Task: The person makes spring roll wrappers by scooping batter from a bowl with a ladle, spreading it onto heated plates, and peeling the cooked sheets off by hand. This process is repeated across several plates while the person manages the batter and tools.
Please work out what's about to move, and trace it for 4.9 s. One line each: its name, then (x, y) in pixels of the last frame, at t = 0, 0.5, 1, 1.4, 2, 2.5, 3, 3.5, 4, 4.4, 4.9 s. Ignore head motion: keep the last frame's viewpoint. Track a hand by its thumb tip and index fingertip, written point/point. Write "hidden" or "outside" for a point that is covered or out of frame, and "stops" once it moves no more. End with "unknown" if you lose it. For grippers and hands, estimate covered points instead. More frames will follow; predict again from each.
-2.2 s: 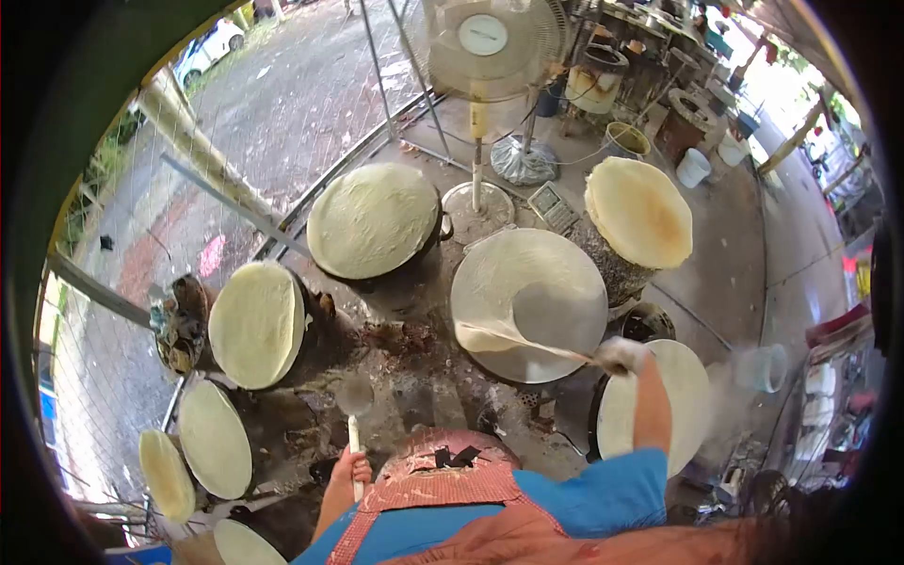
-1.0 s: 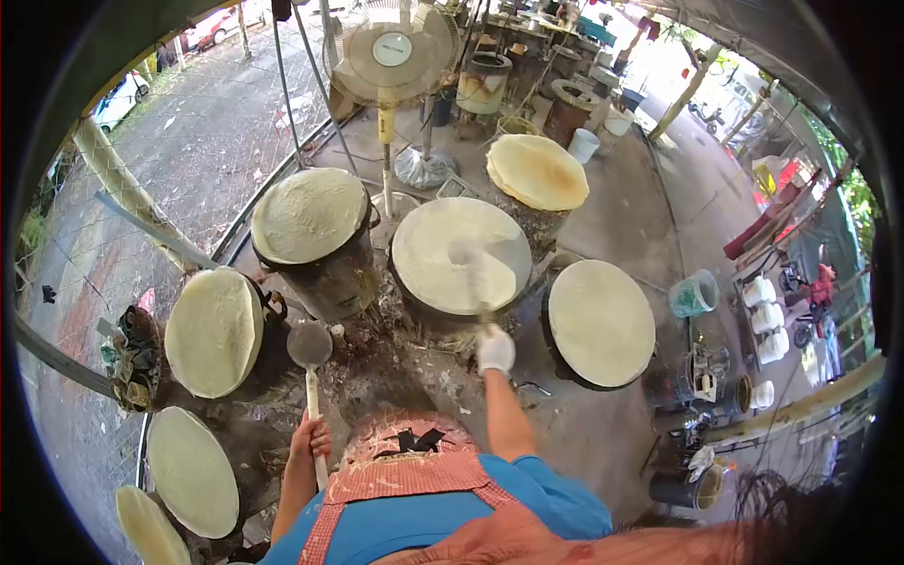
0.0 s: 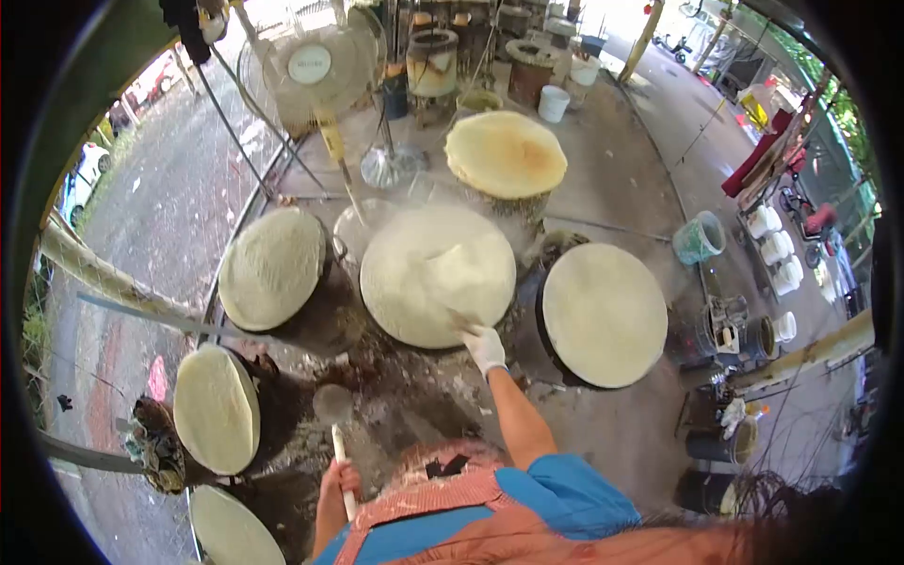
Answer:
metal ladle with pale handle: (338, 439) (322, 436) (346, 351) (407, 326) (338, 420) (328, 560) outside outside outside outside outside
long flat wooden spatula: (452, 308) (486, 306) (501, 301) (477, 350) (378, 358) (259, 479) (232, 481) (151, 514) (163, 543) (171, 561) outside
thin round spring roll wrapper: (216, 408) (216, 408) (216, 408) (216, 408) (216, 408) (216, 408) (201, 423) (154, 456) outside outside outside
left hand: (341, 459)/(336, 472) (327, 456)/(325, 461) (353, 364)/(346, 379) (419, 335)/(414, 339) (342, 429)/(351, 423) (335, 559)/outside outside outside outside outside outside
right hand: (472, 328)/(475, 321) (497, 339)/(500, 333) (513, 335)/(523, 336) (495, 382)/(505, 383) (435, 405)/(434, 385) (285, 434)/(269, 433) (213, 414)/(210, 413) (119, 468)/(116, 465) unknown

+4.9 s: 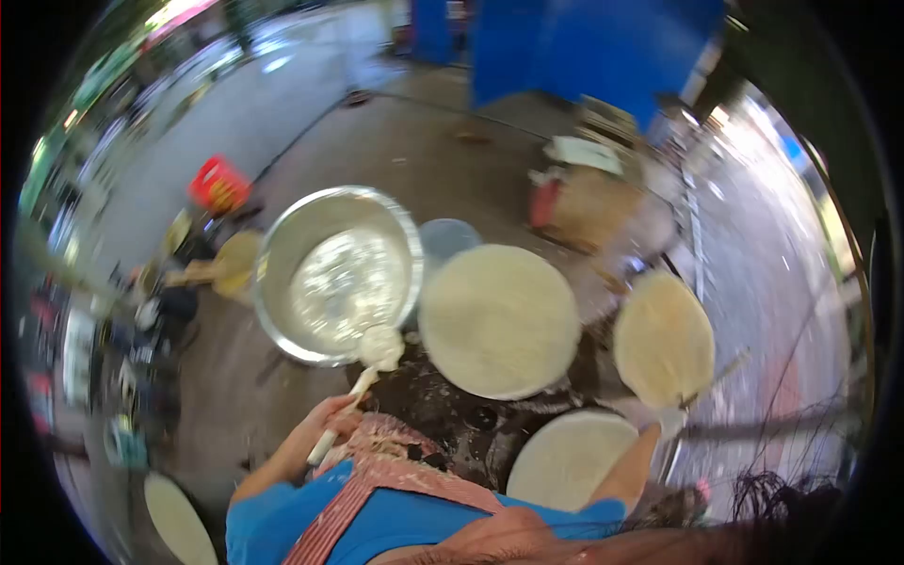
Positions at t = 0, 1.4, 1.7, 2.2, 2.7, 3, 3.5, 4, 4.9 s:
metal ladle with pale handle: (363, 383) (299, 261) (314, 259) (192, 169) (235, 289) (290, 324) (438, 558) outside (521, 562)
long flat wooden spatula: (710, 384) (347, 265) (327, 271) (298, 181) (318, 346) (344, 406) outside outside outside
left hand: (350, 401)/(361, 401) (305, 273)/(300, 265) (319, 267)/(317, 268) (192, 205)/(200, 184) (234, 302)/(234, 300) (286, 330)/(274, 329) (439, 551)/(435, 564) outside (500, 547)/(529, 558)
right hand: (674, 426)/(677, 430) (352, 288)/(366, 296) (333, 299)/(348, 304) (321, 259)/(334, 249) (329, 406)/(346, 400) (334, 459)/(352, 459) outside outside outside

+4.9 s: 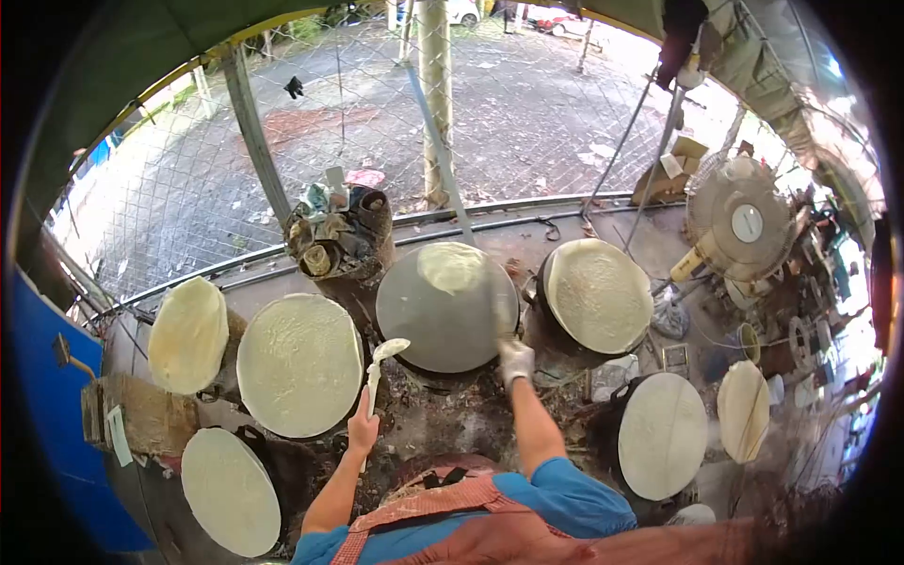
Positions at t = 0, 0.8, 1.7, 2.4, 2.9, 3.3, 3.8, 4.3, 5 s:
metal ladle with pale handle: (374, 384) (377, 408) (384, 477) (381, 505) (352, 507) (351, 510) (372, 479) (406, 464) (373, 467)
long flat wooden spatula: (500, 308) (450, 300) (454, 313) (446, 325) (431, 378) (449, 380) (487, 376) (514, 304) (477, 330)
left hand: (371, 413)/(363, 383) (387, 438)/(367, 412) (406, 494)/(387, 484) (403, 518)/(383, 507) (366, 527)/(354, 511) (358, 535)/(352, 523) (376, 510)/(378, 493) (411, 488)/(408, 498) (372, 484)/(376, 479)
right hand: (498, 333)/(492, 333) (491, 330)/(487, 327) (506, 314)/(497, 311) (507, 310)/(498, 309) (470, 423)/(473, 415) (469, 411)/(473, 409) (501, 399)/(504, 396) (524, 330)/(524, 323) (506, 370)/(504, 364)

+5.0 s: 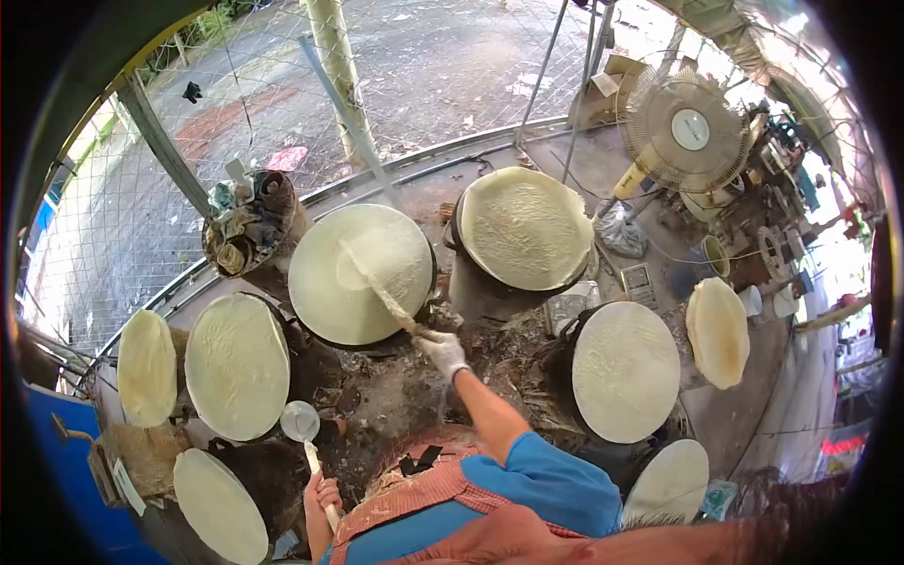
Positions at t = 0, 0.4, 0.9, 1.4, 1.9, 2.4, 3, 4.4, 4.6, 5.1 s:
metal ladle with pale handle: (312, 456) (294, 413) (335, 332) (308, 404) (227, 340) (223, 343) (196, 410) (394, 365) (442, 371) (532, 366)
long flat wooden spatula: (384, 294) (399, 286) (415, 322) (340, 322) (266, 324) (262, 323) (260, 343) (604, 142) (716, 162) (783, 361)
thin round spring roll wrapper: (525, 229) (525, 229) (525, 229) (525, 229) (525, 229) (525, 229) (525, 229) (558, 202) (622, 193) (726, 324)
left hand: (316, 474)/(317, 469) (298, 429)/(301, 449) (352, 339)/(342, 337) (309, 411)/(319, 408) (233, 338)/(236, 346) (230, 339)/(234, 351) (200, 429)/(206, 415) (385, 383)/(391, 382) (433, 389)/(444, 386) (527, 373)/(544, 372)
right hand: (422, 331)/(421, 324) (431, 304)/(439, 305) (436, 348)/(446, 344) (405, 379)/(400, 371) (315, 353)/(313, 344) (300, 354)/(307, 349) (301, 370)/(303, 357) (593, 201)/(594, 202) (684, 195)/(679, 199) (760, 355)/(758, 357)

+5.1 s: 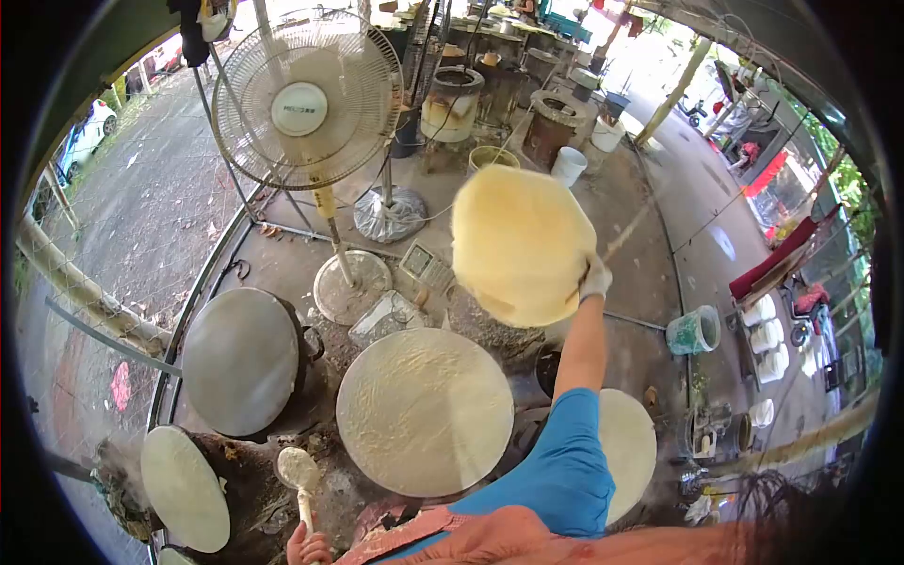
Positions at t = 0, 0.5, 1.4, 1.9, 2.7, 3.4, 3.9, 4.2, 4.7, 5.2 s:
metal ladle with pale handle: (304, 503) (308, 515) outside outside outside outside hidden hidden outside outside
long flat wooden spatula: (626, 233) (606, 261) outside outside hidden hidden hidden hidden outside outside
left hand: (308, 508)/(316, 501) (310, 536)/(321, 532) outside outside outside outside unknown
right hand: (586, 252)/(587, 256) (577, 300)/(577, 310) outside outside unknown

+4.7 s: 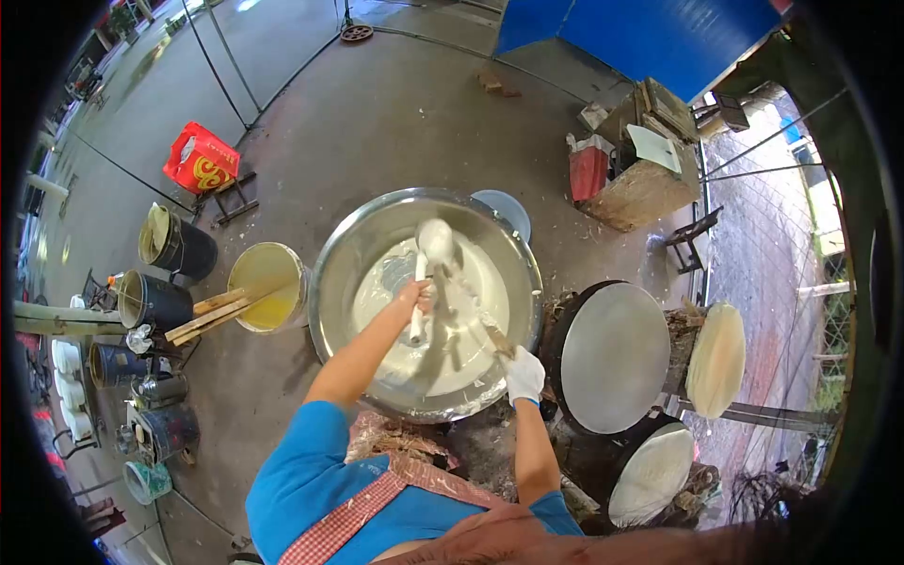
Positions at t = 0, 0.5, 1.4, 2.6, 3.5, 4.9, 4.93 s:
metal ladle with pale handle: (424, 274) (403, 272) (413, 256) outside outside outside outside
long flat wooden spatula: (480, 314) (495, 312) (658, 351) outside outside outside outside
left hand: (429, 285)/(427, 286) (416, 288)/(405, 274) (421, 375)/(408, 277) outside outside outside outside
right hand: (499, 356)/(513, 358) (503, 358)/(513, 368) (629, 450)/(649, 431) outside outside outside outside

